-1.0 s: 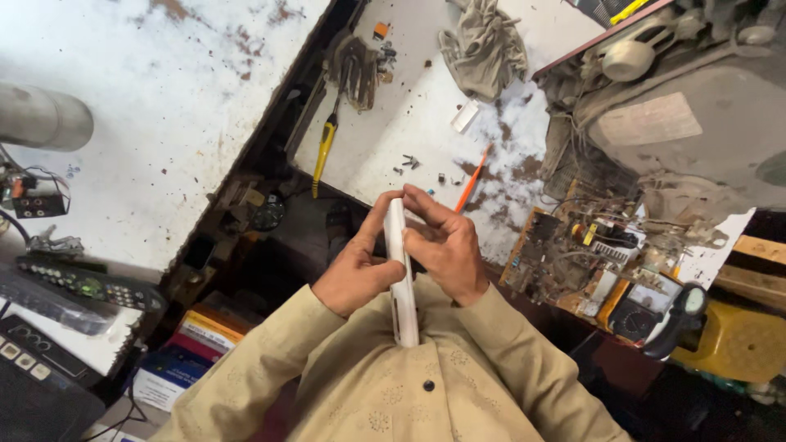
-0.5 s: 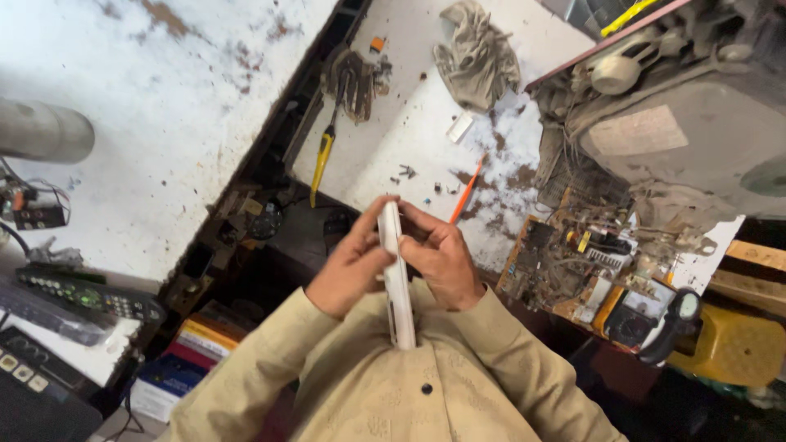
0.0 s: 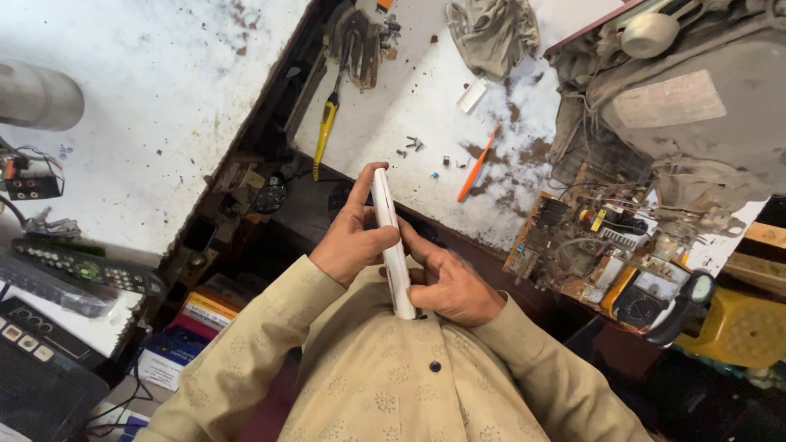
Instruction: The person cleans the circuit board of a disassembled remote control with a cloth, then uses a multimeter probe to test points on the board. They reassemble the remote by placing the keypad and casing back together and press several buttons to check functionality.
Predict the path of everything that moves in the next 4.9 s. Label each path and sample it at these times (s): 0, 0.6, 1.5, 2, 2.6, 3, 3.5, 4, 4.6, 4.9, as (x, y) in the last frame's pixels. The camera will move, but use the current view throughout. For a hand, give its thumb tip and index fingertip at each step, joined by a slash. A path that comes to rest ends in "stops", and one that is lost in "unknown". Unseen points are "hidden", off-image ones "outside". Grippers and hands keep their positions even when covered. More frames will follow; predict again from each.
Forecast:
white remote control: (393, 243) (390, 246) (381, 246) (374, 240) (380, 241) (382, 242) (383, 242) (384, 244) (377, 242) (372, 239)
left hand: (393, 238)/(381, 162) (391, 242)/(378, 164) (381, 263)/(363, 164) (374, 250)/(343, 166) (385, 252)/(350, 161) (386, 255)/(354, 160) (387, 256)/(356, 162) (387, 258)/(359, 166) (378, 256)/(350, 164) (375, 248)/(342, 160)
right hand: (408, 294)/(386, 219) (396, 272)/(378, 214) (393, 283)/(375, 213) (403, 293)/(388, 218) (411, 298)/(380, 230) (398, 290)/(378, 230) (408, 294)/(385, 229) (407, 293)/(379, 231) (394, 274)/(369, 222) (390, 277)/(373, 225)

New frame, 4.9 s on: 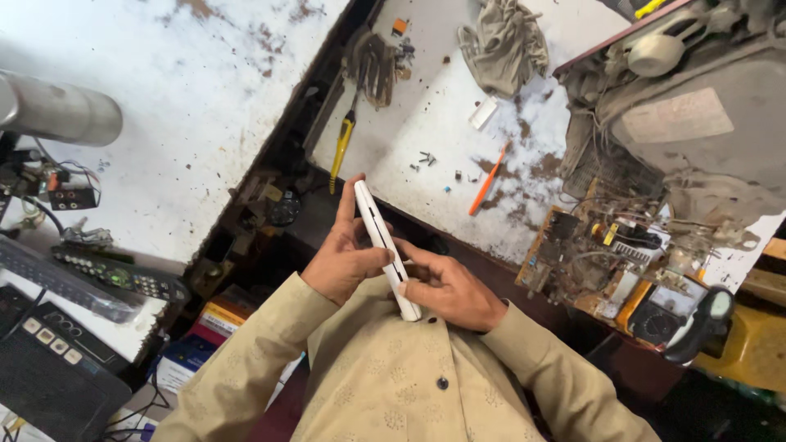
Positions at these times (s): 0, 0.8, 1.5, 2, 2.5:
white remote control: (387, 250) (402, 261) (410, 264) (409, 254) (407, 255)
left hand: (390, 259)/(358, 175) (401, 273)/(390, 176) (404, 275)/(402, 179) (406, 257)/(392, 165) (404, 258)/(383, 169)
right hand: (404, 288)/(388, 238) (398, 292)/(377, 265) (406, 294)/(385, 266) (413, 286)/(394, 253) (413, 288)/(395, 257)

